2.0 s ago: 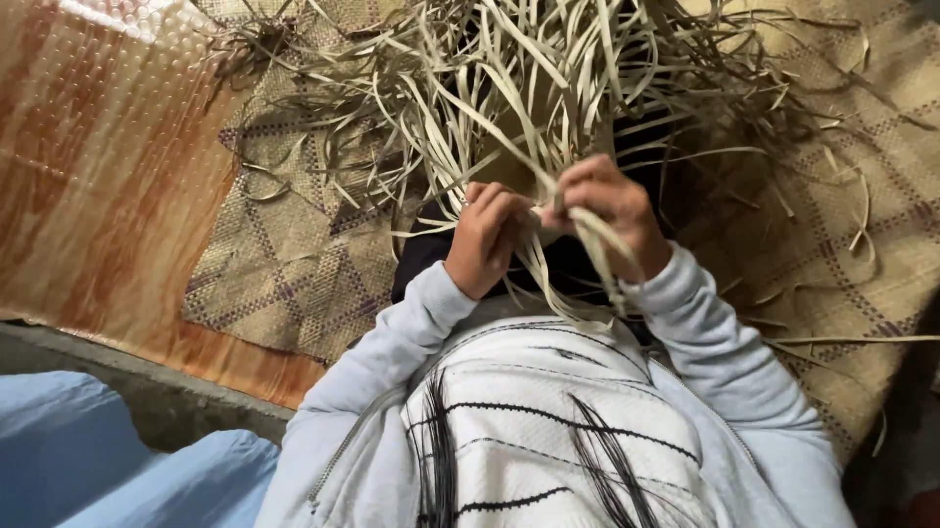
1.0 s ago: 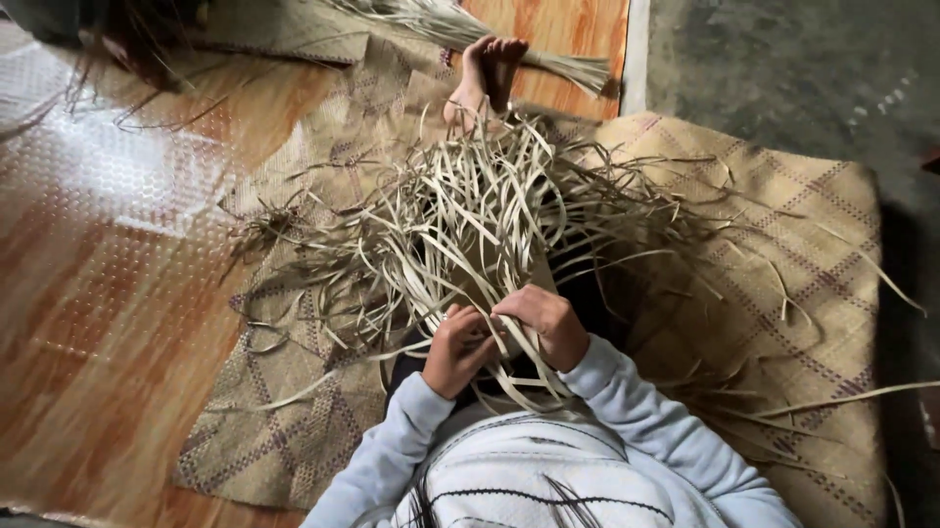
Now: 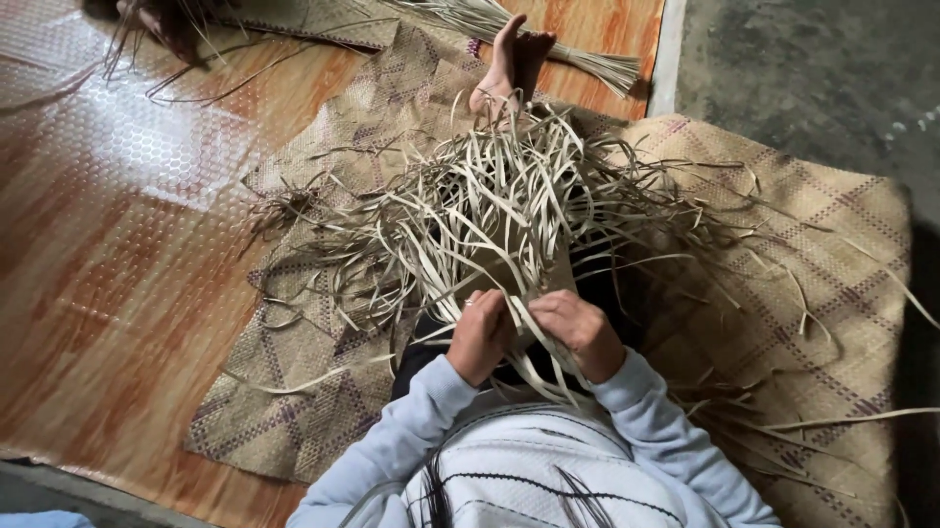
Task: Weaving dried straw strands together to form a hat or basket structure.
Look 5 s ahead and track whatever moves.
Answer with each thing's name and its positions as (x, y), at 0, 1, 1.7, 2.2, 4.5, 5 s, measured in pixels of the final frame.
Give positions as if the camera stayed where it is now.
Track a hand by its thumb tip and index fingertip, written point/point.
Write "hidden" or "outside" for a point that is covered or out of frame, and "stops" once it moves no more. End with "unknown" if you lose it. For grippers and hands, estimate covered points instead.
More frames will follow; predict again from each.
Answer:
left hand: (513, 317)/(507, 319) (514, 322)/(521, 306) (536, 339)/(523, 328) (524, 325)/(528, 315) (517, 303)/(509, 287) (527, 303)/(512, 301)
right hand: (530, 319)/(528, 318) (535, 308)/(532, 313) (540, 303)/(534, 307) (540, 303)/(531, 290) (831, 268)/(815, 280) unknown

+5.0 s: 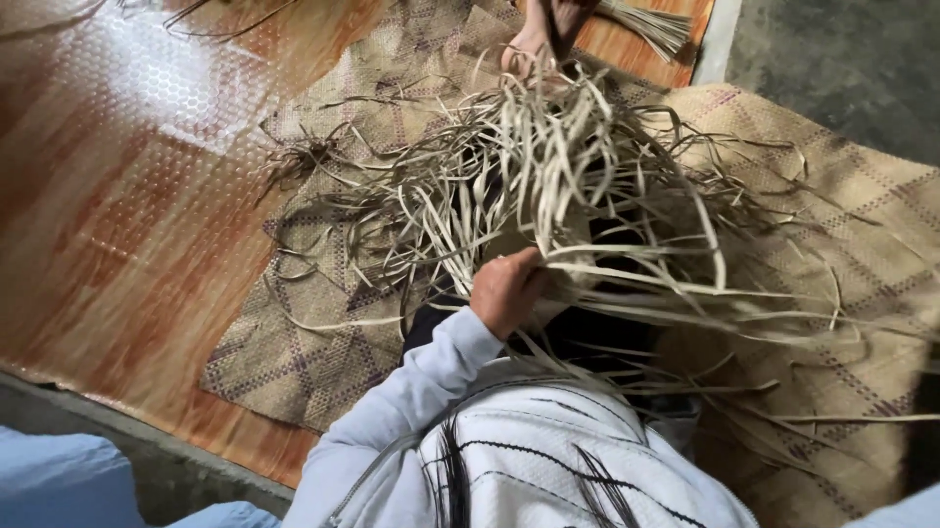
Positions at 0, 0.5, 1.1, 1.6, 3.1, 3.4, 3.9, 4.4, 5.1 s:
partly woven straw piece with loose strands: (532, 220) (548, 216) (548, 223) (544, 240) (528, 224) (520, 218) (513, 216) (513, 214) (524, 226)
left hand: (555, 276)/(539, 272) (585, 280)/(571, 267) (579, 274)/(567, 272) (561, 170)/(588, 166) (556, 267)/(528, 283) (563, 266)/(536, 269) (555, 273)/(534, 266) (558, 269)/(537, 273) (517, 346)/(520, 345)

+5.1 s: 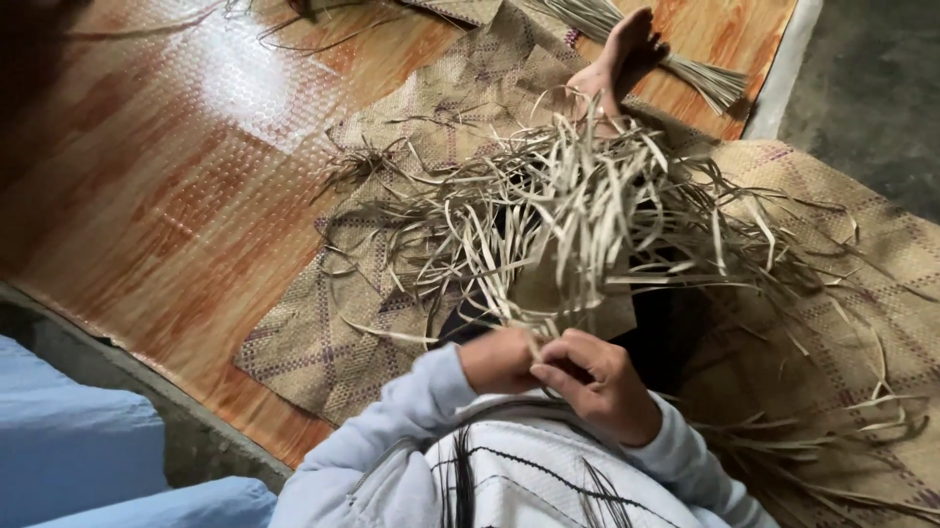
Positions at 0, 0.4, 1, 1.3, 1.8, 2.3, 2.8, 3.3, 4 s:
left hand: (552, 377)/(555, 376) (600, 347)/(616, 307) (602, 309)/(596, 300) (592, 314)/(601, 306) (580, 313)/(580, 312) (486, 294)/(500, 294) (343, 281)/(350, 273) (573, 309)/(554, 313) (557, 307)/(543, 315)
right hand: (543, 369)/(541, 359) (505, 391)/(497, 373) (611, 307)/(603, 294) (600, 313)/(597, 303) (590, 316)/(581, 313) (594, 317)/(587, 317) (590, 317)/(584, 314) (592, 315)/(593, 297) (592, 333)/(580, 306)

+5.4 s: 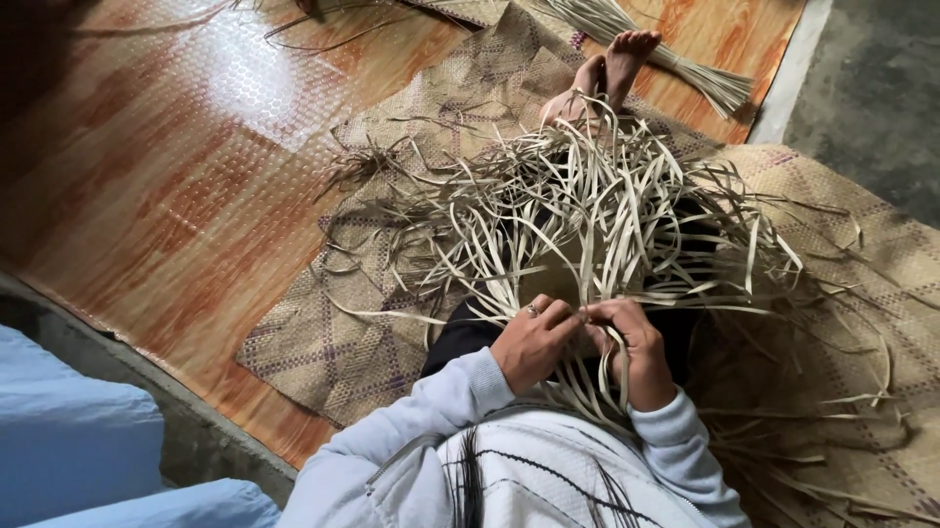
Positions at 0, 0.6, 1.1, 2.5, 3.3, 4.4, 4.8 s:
right hand: (583, 323)/(584, 312) (582, 346)/(576, 341) (590, 341)/(579, 330) (589, 332)/(586, 328) (585, 308)/(593, 306) (594, 336)/(590, 337) (606, 313)/(598, 305)

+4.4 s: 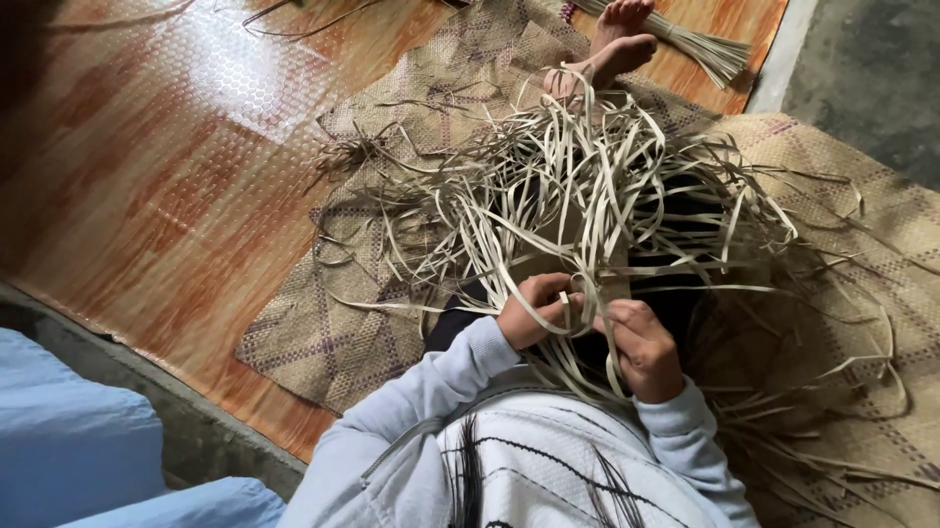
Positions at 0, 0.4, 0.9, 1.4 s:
partly woven straw piece with loose strands: (567, 238) (571, 245) (588, 242) (582, 241)
left hand: (585, 299)/(577, 309) (582, 316)/(583, 309) (576, 295)/(580, 289) (587, 302)/(580, 302)
right hand: (592, 319)/(588, 320) (603, 296)/(595, 287) (607, 288)/(607, 281) (601, 282)/(600, 274)

